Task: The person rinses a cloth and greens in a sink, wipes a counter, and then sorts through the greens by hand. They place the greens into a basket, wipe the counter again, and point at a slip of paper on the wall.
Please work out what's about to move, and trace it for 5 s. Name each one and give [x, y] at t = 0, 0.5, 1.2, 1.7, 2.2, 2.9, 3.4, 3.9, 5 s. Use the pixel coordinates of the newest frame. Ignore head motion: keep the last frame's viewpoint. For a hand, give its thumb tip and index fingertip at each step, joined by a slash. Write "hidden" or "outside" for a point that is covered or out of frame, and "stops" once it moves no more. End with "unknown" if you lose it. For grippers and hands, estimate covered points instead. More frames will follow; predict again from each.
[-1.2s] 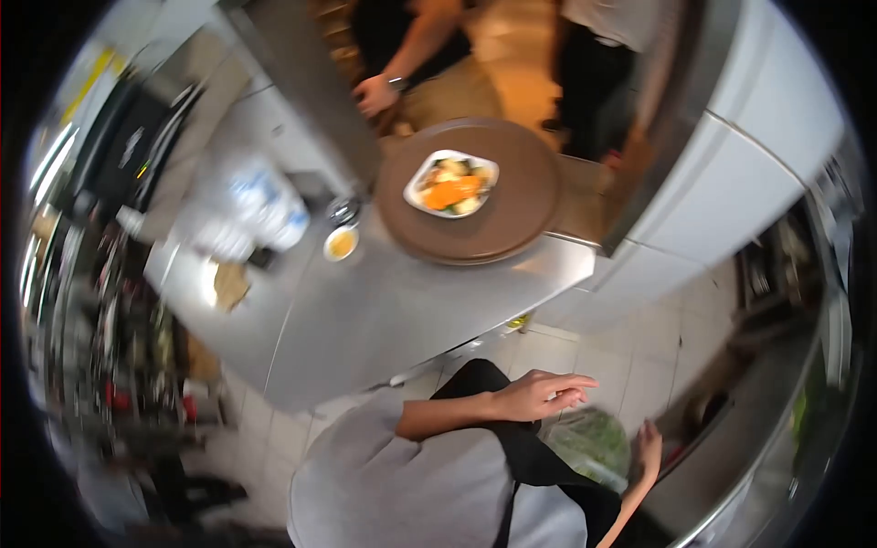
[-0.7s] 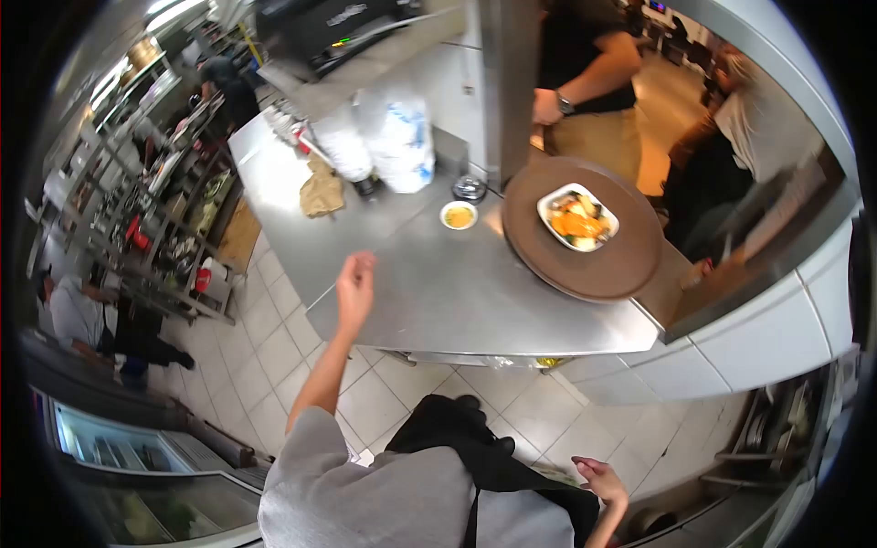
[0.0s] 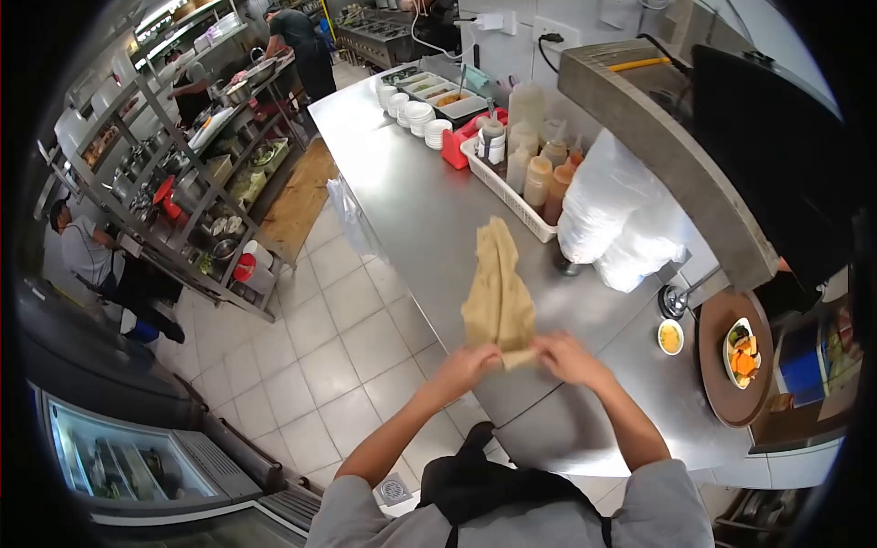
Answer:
tan cleaning cloth: [499, 299] [483, 295] [513, 263] [503, 325] [503, 220] stops
left hand: [497, 358]/[496, 353] [457, 333]/[451, 320] [443, 294]/[439, 253] [523, 352]/[520, 334] [514, 237]/[508, 225] [653, 507]/[657, 502] [532, 487]/[531, 483] [520, 468]/[525, 455] [520, 463]/[528, 451]
right hand: [540, 351]/[532, 335] [526, 320]/[532, 314] [568, 302]/[578, 277] [579, 377]/[590, 351] [659, 500]/[666, 488] unknown

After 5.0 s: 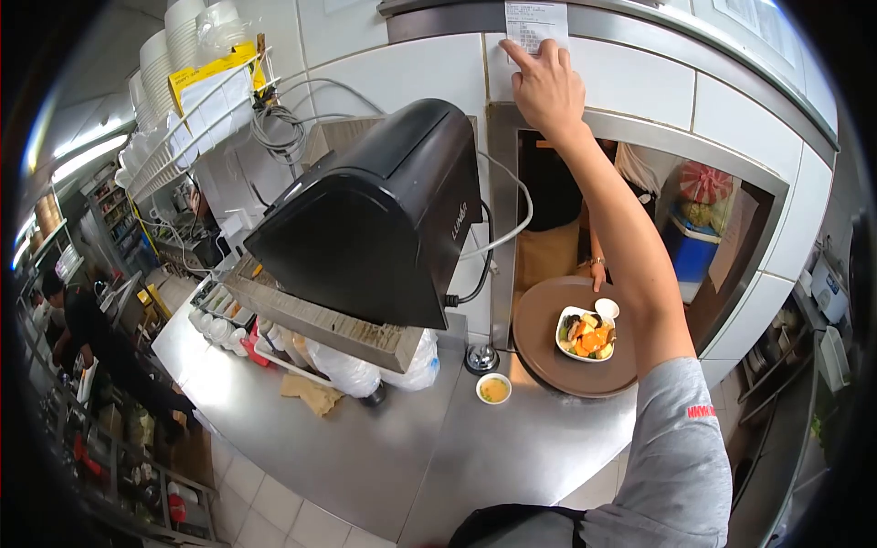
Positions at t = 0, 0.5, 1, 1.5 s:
left hand: outside/[437, 545] outside/[465, 539] [630, 480]/[634, 486] [718, 438]/[719, 439]
right hand: [523, 73]/[511, 49] [666, 120]/[666, 80] [810, 278]/[820, 263] [758, 446]/[756, 442]

